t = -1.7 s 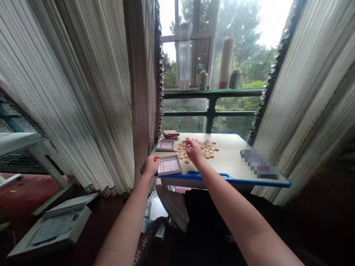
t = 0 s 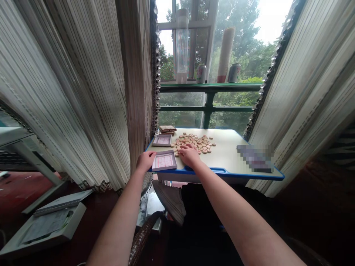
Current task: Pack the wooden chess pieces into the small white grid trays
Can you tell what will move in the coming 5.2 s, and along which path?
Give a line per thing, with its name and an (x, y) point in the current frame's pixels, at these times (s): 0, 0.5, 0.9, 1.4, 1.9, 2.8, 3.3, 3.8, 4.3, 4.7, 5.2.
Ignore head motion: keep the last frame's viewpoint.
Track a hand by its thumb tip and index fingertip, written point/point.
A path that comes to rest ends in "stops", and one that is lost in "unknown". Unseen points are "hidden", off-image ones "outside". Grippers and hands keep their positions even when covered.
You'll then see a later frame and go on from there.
right hand: (179, 152)/(177, 153) (192, 139)/(187, 139) (188, 150)/(183, 150) (184, 149)/(185, 152) (183, 147)/(179, 146) (182, 144)/(181, 147) (177, 148)/(171, 148) (179, 148)/(176, 149) (177, 145)/(176, 147) stops

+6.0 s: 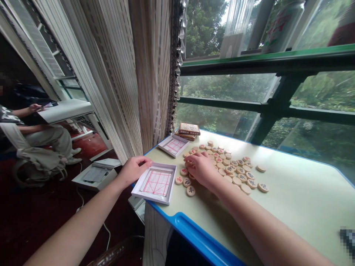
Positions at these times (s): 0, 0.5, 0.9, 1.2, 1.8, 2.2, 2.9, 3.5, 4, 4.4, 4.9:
round wooden chess piece with red character: hidden hidden hidden hidden hidden hidden hidden hidden hidden (203, 148) (198, 141)
right hand: (190, 165)/(185, 161) (186, 161)/(185, 155) (183, 164)/(184, 161) (185, 162)/(185, 166) (186, 161)/(183, 159) (188, 159)/(182, 159) (203, 153)/(196, 149) (202, 136)/(197, 134) (205, 143)/(202, 141) (205, 148)/(202, 148) (197, 141)/(197, 142)

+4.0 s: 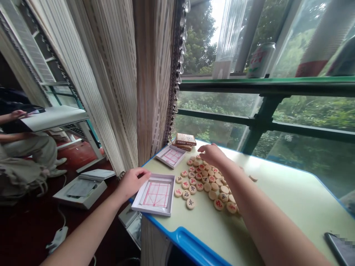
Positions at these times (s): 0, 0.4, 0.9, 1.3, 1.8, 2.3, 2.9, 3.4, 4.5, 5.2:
white tray with red grid: (155, 194) (154, 195) (156, 198) (150, 203) (149, 205) (150, 205) (155, 196) stops
round wooden chess piece with red character: hidden (199, 159) (195, 152) (152, 188) (150, 184) (148, 186) (149, 181) (149, 181) (147, 177) (146, 174)
left hand: (151, 173)/(151, 177) (151, 173)/(151, 178) (150, 176)/(150, 180) (149, 176)/(150, 181) (147, 178)/(150, 179) (147, 187)/(151, 181) (149, 182)/(148, 183) (150, 181)/(148, 183) (149, 178)/(147, 178) (148, 174)/(146, 174)
right hand: (201, 154)/(198, 152) (201, 159)/(198, 159) (194, 152)/(194, 153) (154, 193)/(154, 192) (152, 187)/(154, 185) (155, 188)/(153, 190) (187, 153)/(186, 154) (202, 172)/(199, 167) (197, 165)/(198, 163) (156, 189)/(158, 184)

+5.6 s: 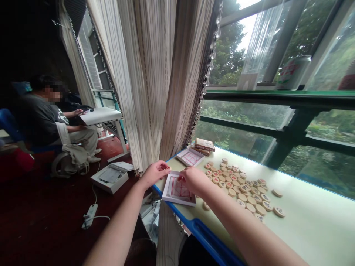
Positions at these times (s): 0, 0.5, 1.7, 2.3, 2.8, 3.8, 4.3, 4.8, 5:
round wooden chess piece with red character: (168, 168) (169, 167) (169, 168) (170, 168) (171, 170) (171, 173) stops
right hand: (181, 179)/(181, 180) (181, 179)/(180, 181) (183, 180)/(171, 176) (179, 184)/(169, 179) (181, 180)/(172, 176) (181, 179)/(172, 174) (185, 173)/(182, 173) (173, 176)/(176, 178) (174, 175)/(176, 178)

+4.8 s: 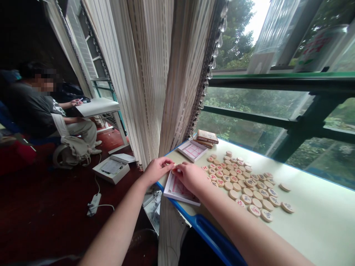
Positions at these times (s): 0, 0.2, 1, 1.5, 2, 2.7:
right hand: (174, 170)/(177, 172) (175, 169)/(177, 172) (187, 167)/(186, 167) stops

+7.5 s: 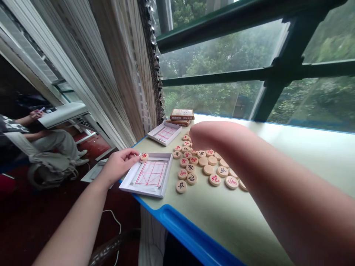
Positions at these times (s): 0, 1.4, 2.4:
left hand: (140, 157)/(139, 156) (141, 155)/(146, 153) (141, 155)/(144, 152)

